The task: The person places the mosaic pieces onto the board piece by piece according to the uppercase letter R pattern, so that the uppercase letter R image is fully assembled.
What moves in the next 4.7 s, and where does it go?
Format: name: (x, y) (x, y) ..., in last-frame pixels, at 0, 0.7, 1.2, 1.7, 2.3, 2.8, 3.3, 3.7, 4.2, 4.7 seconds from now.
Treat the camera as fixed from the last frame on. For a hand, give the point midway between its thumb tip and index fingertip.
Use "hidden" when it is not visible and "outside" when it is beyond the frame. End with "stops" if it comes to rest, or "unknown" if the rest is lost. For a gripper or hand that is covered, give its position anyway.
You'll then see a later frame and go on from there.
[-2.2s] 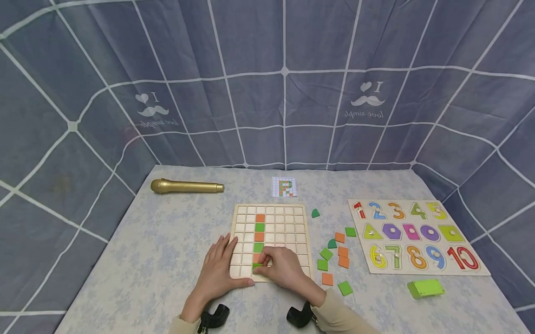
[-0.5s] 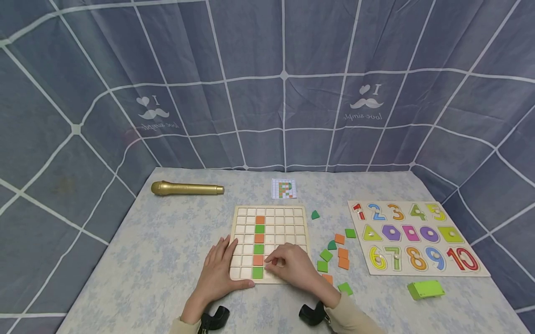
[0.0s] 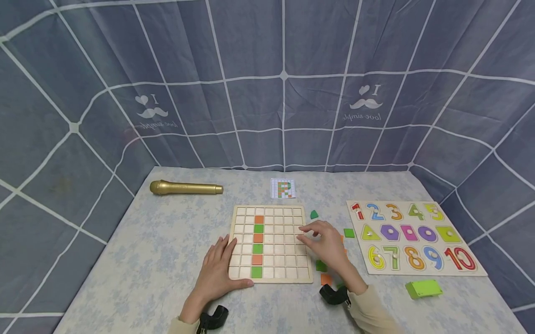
green square tile: (349, 233) (349, 233) (349, 233) (350, 231) (350, 232) (349, 232) (343, 227) (310, 221) (276, 219) (268, 219)
right hand: (296, 235) (333, 221) (341, 225) (342, 231) (343, 233) (343, 234) (338, 229) (307, 224) (274, 218) (266, 217)

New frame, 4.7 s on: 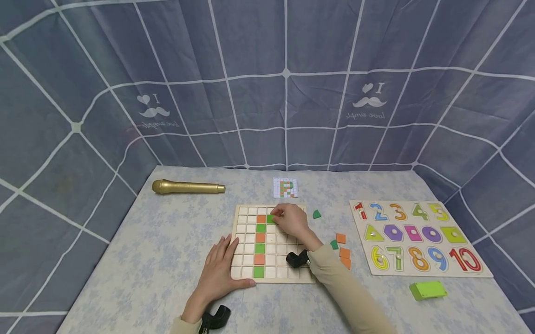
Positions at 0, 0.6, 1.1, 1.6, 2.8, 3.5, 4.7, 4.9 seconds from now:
orange square tile: (340, 238) (340, 238) (340, 238) (340, 238) (340, 239) (340, 237) (305, 222) (292, 220)
right hand: (268, 217) (270, 219) (270, 220) (289, 215) (336, 231) (337, 238) (301, 224) (289, 220)

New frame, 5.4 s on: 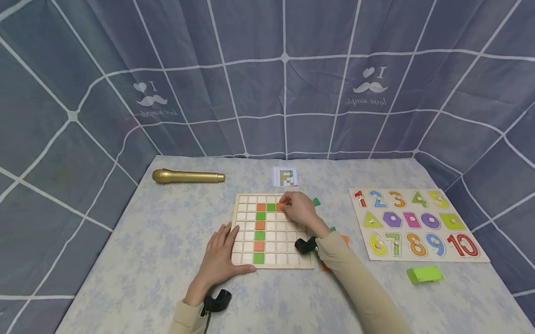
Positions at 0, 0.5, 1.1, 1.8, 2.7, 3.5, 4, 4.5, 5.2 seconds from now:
right hand: (277, 205) (279, 207) (279, 208) (295, 195) (308, 196) (310, 202) (313, 205) (317, 209) (305, 204)

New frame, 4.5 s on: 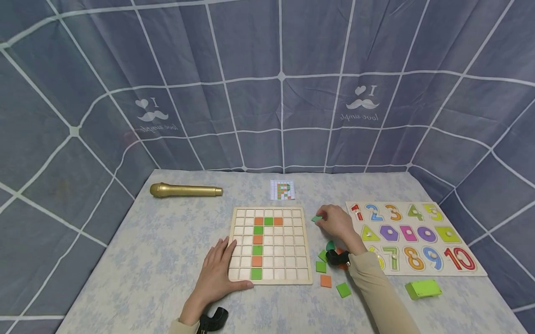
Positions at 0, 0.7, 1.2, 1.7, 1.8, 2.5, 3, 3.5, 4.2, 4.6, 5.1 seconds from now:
dark green quarter-circle tile: (317, 219) (307, 214) (288, 219) stops
right hand: (314, 221) (302, 216) (284, 221) (282, 220) (283, 221) (285, 222) (299, 224) (313, 237) (320, 254) (321, 256) (315, 250)

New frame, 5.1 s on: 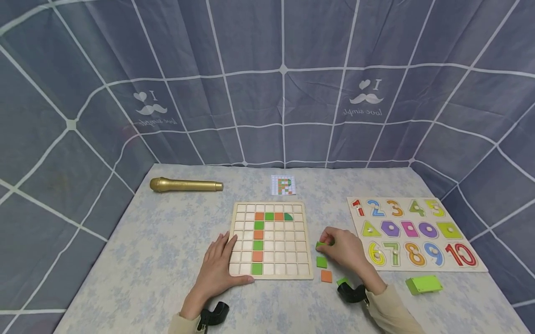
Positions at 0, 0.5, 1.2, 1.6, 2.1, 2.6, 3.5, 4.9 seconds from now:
green square tile: (320, 246) (296, 226) (289, 225) stops
dark green quarter-circle tile: hidden hidden hidden hidden hidden (331, 242) (329, 242) (298, 234)
right hand: (316, 246) (294, 227) (287, 223) (289, 225) (300, 227) (319, 233) (329, 243) (296, 235)

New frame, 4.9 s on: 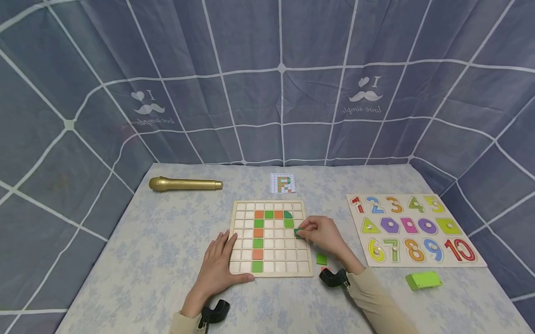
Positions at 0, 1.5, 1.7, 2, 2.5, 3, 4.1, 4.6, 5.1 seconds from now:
green square tile: (322, 260) (322, 260) (322, 260) (322, 260) (322, 260) (322, 260) (321, 255) (316, 253) (278, 235)
right hand: (296, 233) (286, 233) (286, 233) (287, 234) (299, 234) (311, 243) (316, 258) (311, 256) (277, 237)

